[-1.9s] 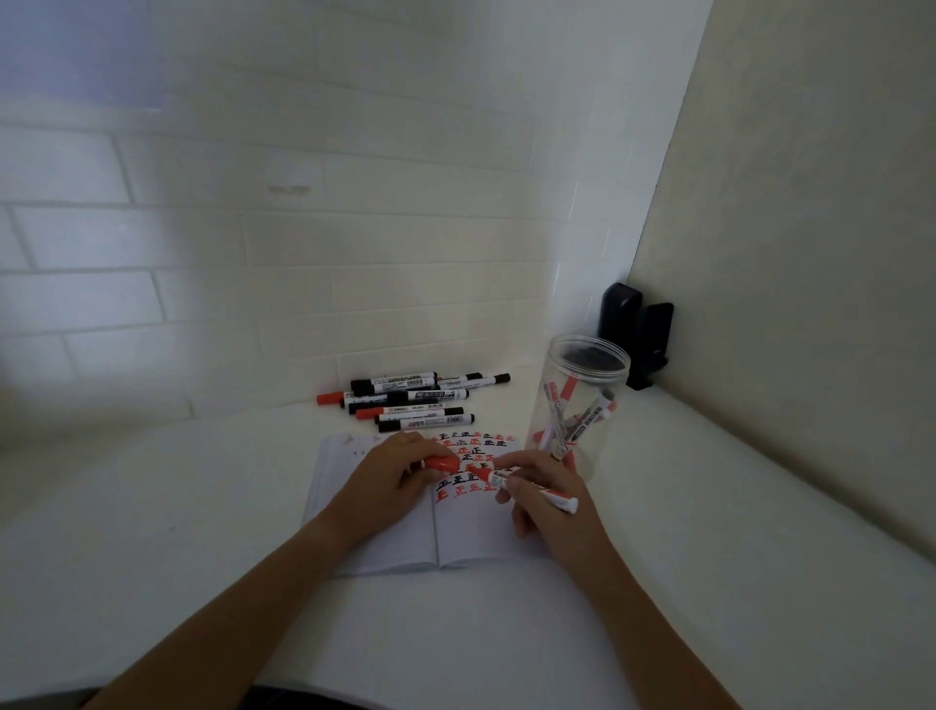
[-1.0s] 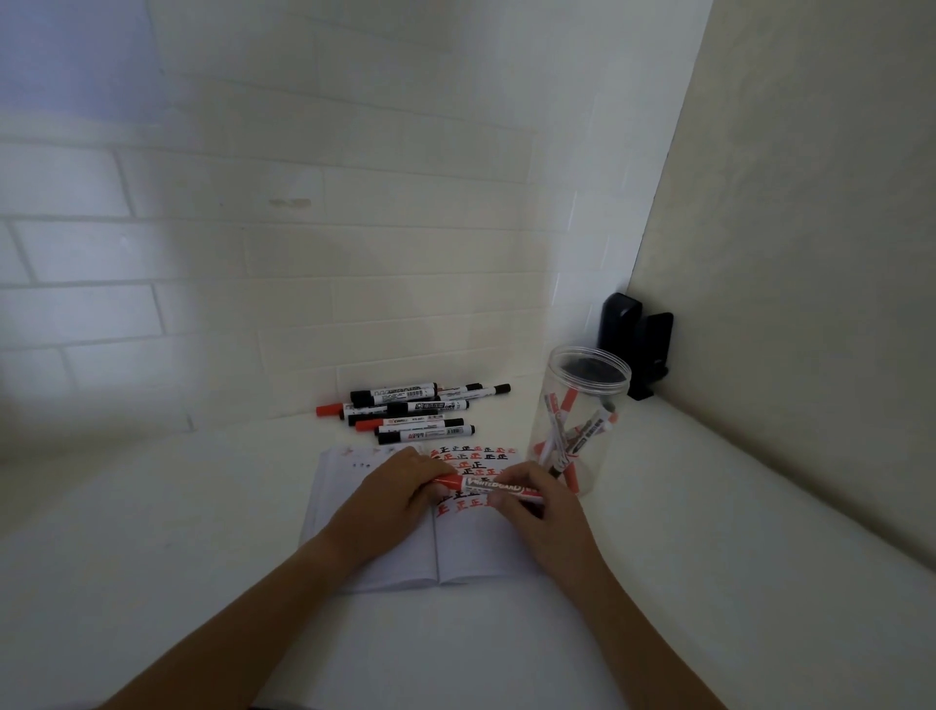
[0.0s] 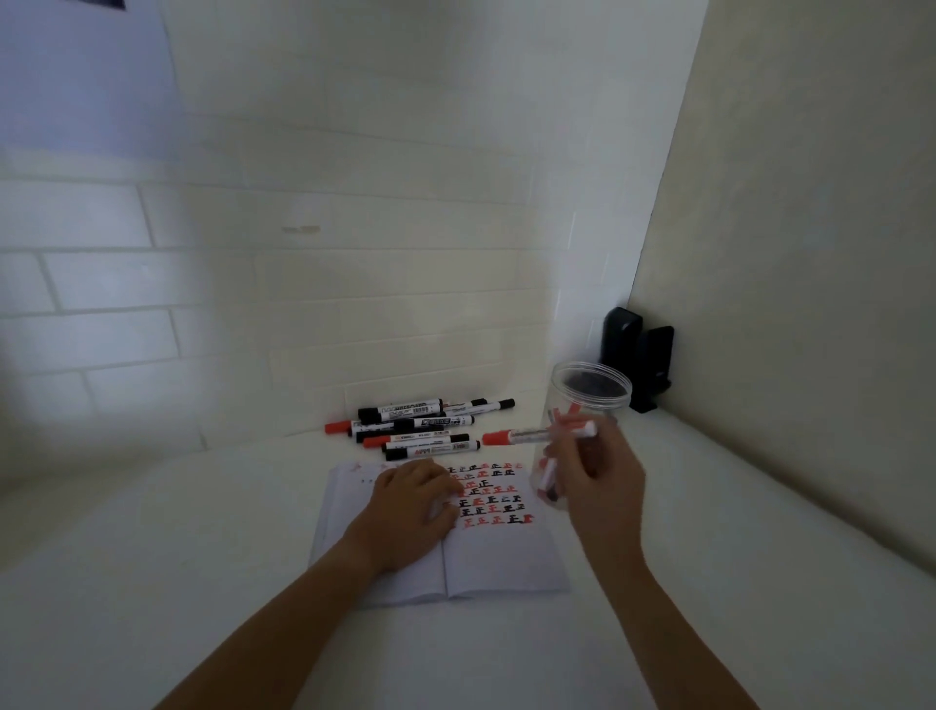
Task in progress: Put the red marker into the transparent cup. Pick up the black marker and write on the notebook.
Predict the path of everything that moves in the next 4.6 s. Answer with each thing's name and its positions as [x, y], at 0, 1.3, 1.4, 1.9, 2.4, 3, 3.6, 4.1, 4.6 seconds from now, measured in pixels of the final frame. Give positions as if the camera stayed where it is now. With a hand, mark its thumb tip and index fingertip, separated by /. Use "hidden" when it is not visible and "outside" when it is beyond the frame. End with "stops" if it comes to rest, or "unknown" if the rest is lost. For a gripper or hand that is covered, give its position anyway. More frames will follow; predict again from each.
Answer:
red marker: [538, 433] [583, 452] stops
black marker: [431, 449] [434, 448] [435, 450] [436, 424] [490, 502] [492, 517] [505, 461] [521, 498] [508, 494]
left hand: [454, 501]/[463, 479] [382, 469]/[401, 452] [385, 467]/[398, 455] [369, 467]/[394, 437] [471, 503]/[472, 496] [454, 496]/[449, 504] [449, 505]/[449, 479] [443, 539]/[447, 477] [441, 558]/[448, 479]
right hand: [560, 430]/[559, 431] [508, 519]/[502, 520] [507, 518]/[501, 518] [514, 509]/[509, 495] [509, 503]/[504, 491] [490, 511]/[498, 510] [507, 466]/[502, 449] [490, 483]/[488, 485] [470, 500]/[479, 512]

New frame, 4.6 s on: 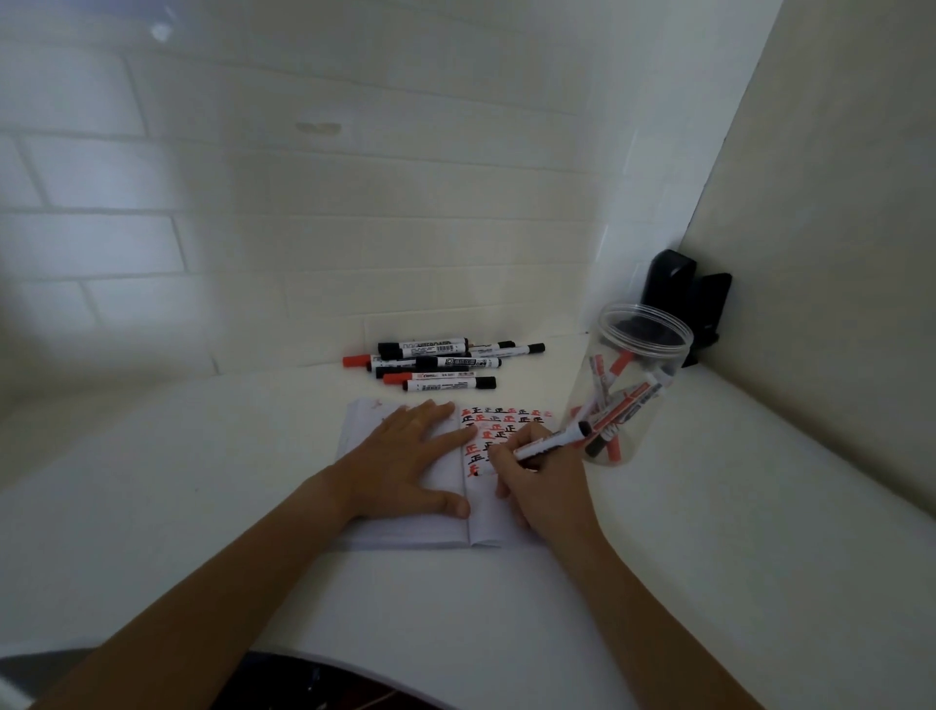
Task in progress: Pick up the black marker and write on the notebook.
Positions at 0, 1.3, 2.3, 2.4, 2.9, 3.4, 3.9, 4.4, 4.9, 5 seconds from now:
black marker: [544, 445] [540, 450] [554, 445] [563, 443] [529, 445] [524, 448] [511, 449] [492, 443] [466, 460] [465, 458]
left hand: [465, 504]/[474, 423] [466, 504]/[473, 436] [423, 455]/[462, 431] [407, 452]/[444, 427] [431, 445]/[445, 428] [439, 452]/[456, 437] [442, 452]/[457, 428] [453, 444]/[458, 446] [455, 457]/[445, 465] [452, 454]/[440, 465]
right hand: [498, 448]/[507, 461] [501, 459]/[508, 472] [510, 450]/[520, 469] [517, 444]/[522, 461] [508, 435]/[496, 436] [496, 439]/[481, 438] [489, 442]/[473, 439] [509, 425]/[514, 438] [474, 467]/[475, 470] [470, 467]/[473, 470]

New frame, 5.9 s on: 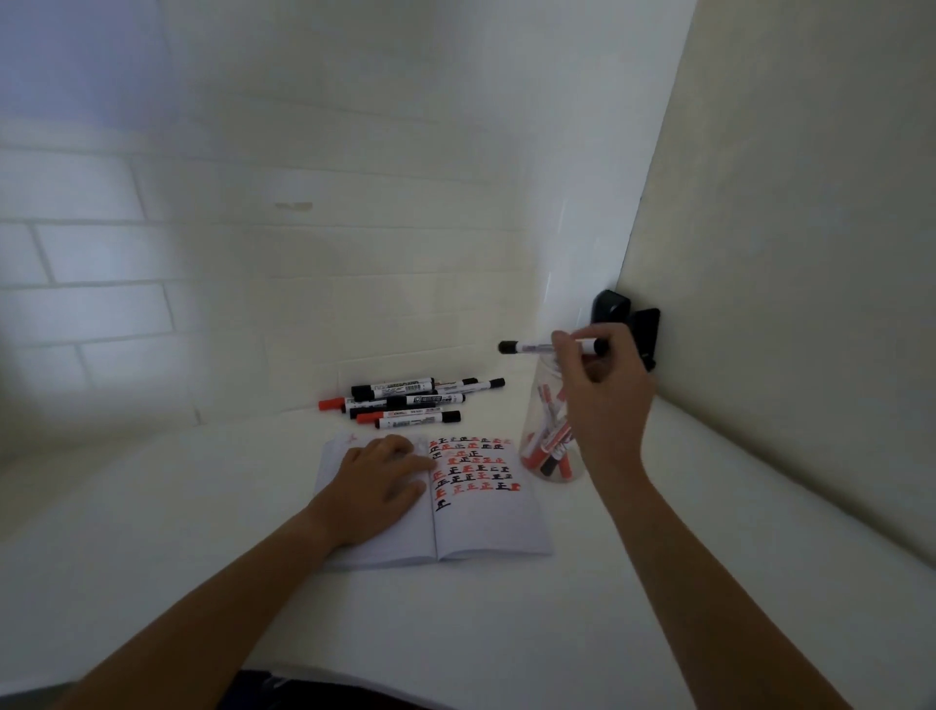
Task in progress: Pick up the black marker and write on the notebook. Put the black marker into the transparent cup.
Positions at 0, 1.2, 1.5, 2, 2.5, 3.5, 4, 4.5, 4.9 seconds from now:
black marker: [553, 347] [536, 403] stops
black marker: [418, 420] [418, 420] [422, 417] [432, 415] [495, 467] [469, 473] [503, 473] stops
left hand: [420, 480]/[434, 459] [416, 450]/[423, 440] [384, 427]/[395, 417] [436, 415]/[440, 403] [459, 475]/[465, 450] [432, 464]/[441, 465] [437, 464]/[451, 445] [442, 476]/[452, 452] [444, 476]/[451, 452]
right hand: [562, 336]/[574, 345] [486, 471]/[485, 474] [484, 472]/[484, 478] [478, 468]/[483, 444] [496, 462]/[494, 463] [468, 473]/[468, 472] [515, 452]/[489, 441] [495, 462]/[480, 469] [478, 478]/[483, 489]

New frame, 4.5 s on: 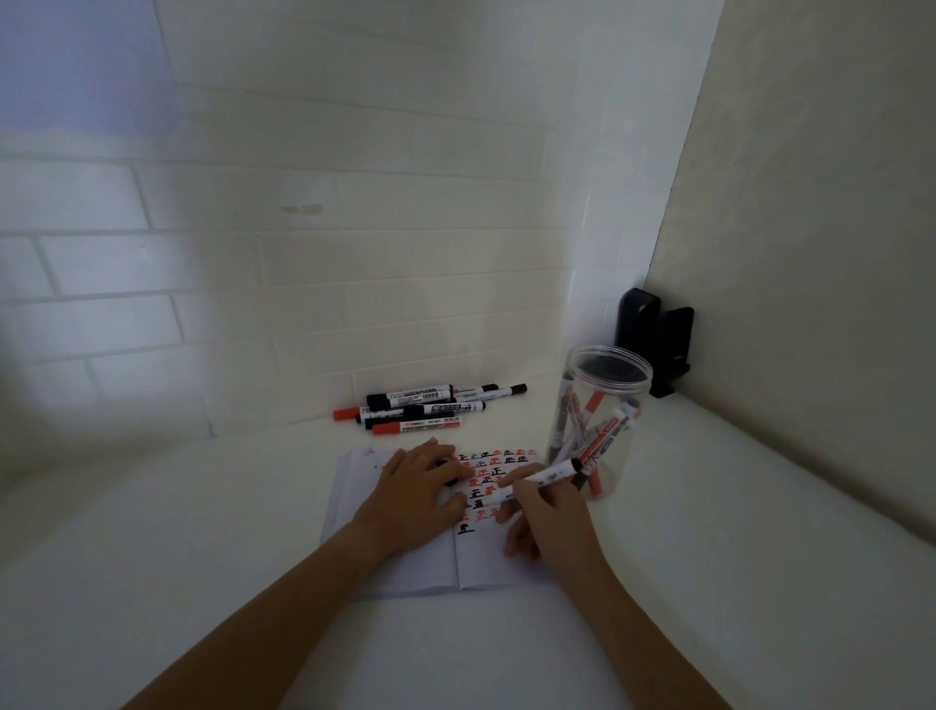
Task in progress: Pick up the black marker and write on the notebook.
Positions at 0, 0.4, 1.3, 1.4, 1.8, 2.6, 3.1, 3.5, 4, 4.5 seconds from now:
black marker: [529, 483] [533, 490] [538, 487] [539, 488] [532, 491] [543, 486] [514, 496] [513, 485] [489, 506] [490, 503]
left hand: [461, 494]/[471, 467] [463, 495]/[471, 467] [463, 493]/[471, 468] [462, 494]/[471, 468] [463, 494]/[471, 467] [456, 479]/[465, 472] [466, 493]/[480, 484] [471, 491]/[480, 476] [482, 502]/[474, 504] [478, 495]/[470, 499]
right hand: [518, 480]/[502, 488] [500, 498]/[506, 510] [504, 501]/[509, 514] [504, 500]/[509, 513] [494, 505]/[500, 516] [507, 480]/[521, 481] [490, 491]/[495, 487] [520, 470]/[528, 485] [483, 510]/[493, 505] [486, 507]/[496, 512]

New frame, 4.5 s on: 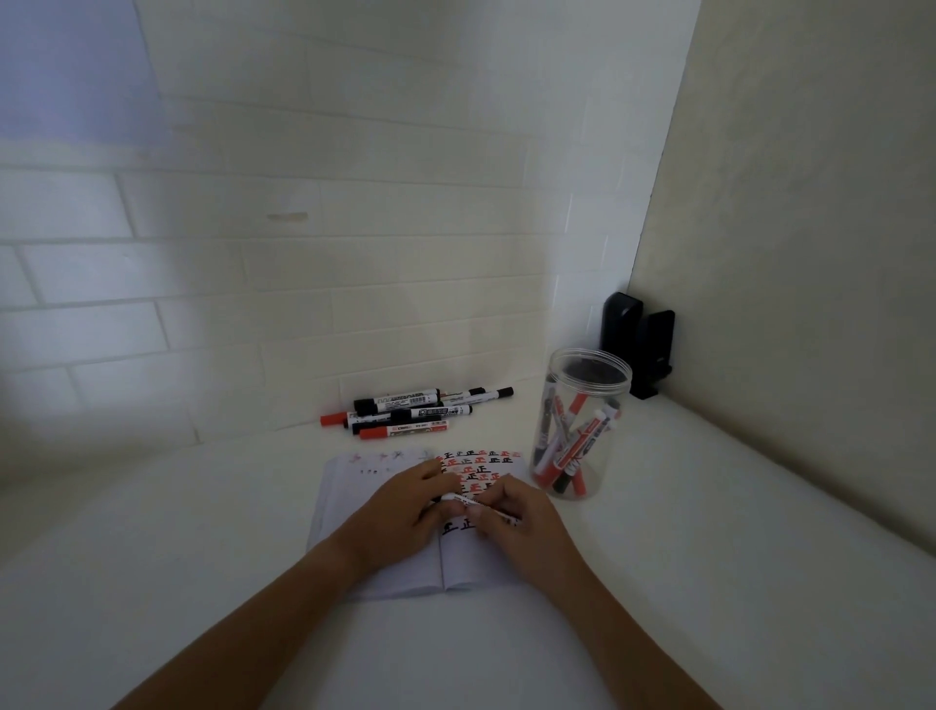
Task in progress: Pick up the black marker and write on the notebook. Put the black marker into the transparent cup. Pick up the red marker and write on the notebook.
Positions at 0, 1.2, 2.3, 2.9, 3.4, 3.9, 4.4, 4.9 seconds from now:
black marker: [475, 505] [571, 400] [586, 433] stops
red marker: [402, 429] [402, 429] [409, 428] [412, 424] [476, 490] [479, 496] [478, 500] [504, 476]
left hand: [463, 496]/[455, 501] [455, 496]/[467, 479] [383, 465]/[394, 438] [375, 443]/[387, 430] [456, 488]/[465, 468] [459, 491]/[464, 495] [442, 500]/[459, 496] [450, 483]/[461, 462]
right hand: [471, 509]/[481, 513] [572, 353]/[583, 381] [501, 498]/[494, 497] [509, 495]/[507, 487] [489, 498]/[484, 494] [481, 506]/[476, 491] [474, 503]/[475, 485] [500, 485]/[497, 466]

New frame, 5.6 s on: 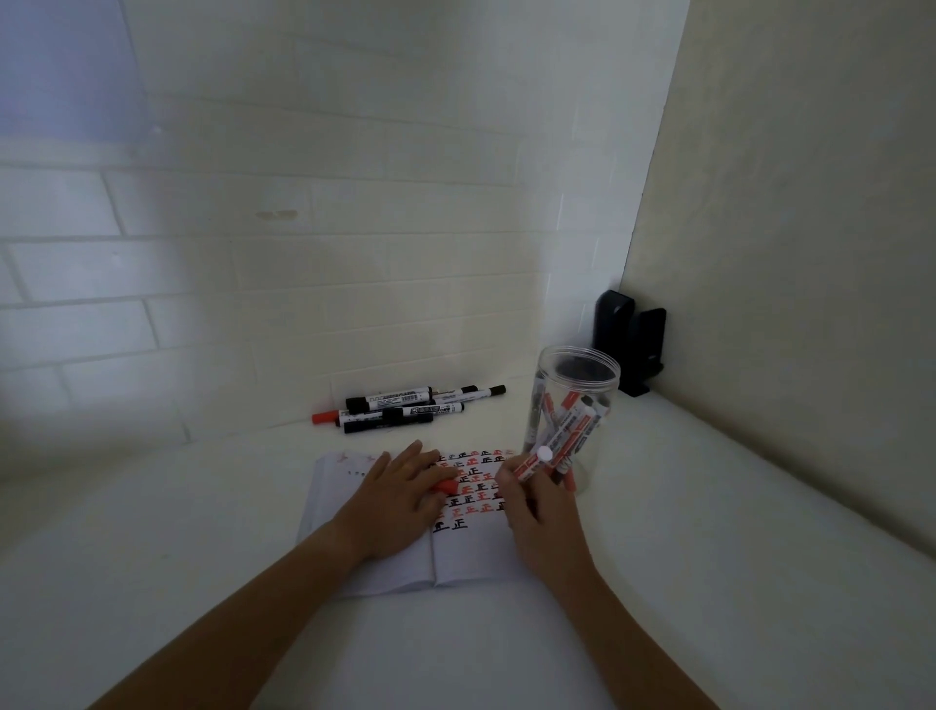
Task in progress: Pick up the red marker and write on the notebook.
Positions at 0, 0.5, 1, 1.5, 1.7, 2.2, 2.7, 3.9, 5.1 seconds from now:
red marker: [528, 468] [525, 485] [520, 488] [520, 489] [520, 489] [520, 490] [520, 489] [505, 500] [462, 505]
left hand: [441, 489]/[454, 463] [441, 489]/[455, 464] [438, 489]/[454, 463] [438, 490]/[455, 465] [438, 491]/[455, 465] [438, 491]/[455, 464] [438, 490]/[455, 465] [433, 479]/[447, 468] [450, 498]/[442, 507]
right hand: [500, 472]/[501, 485] [493, 488]/[495, 498] [491, 495]/[492, 507] [491, 497]/[494, 506] [492, 501]/[494, 511] [488, 497]/[492, 508] [492, 502]/[498, 511] [489, 490]/[491, 491] [458, 509]/[455, 507]

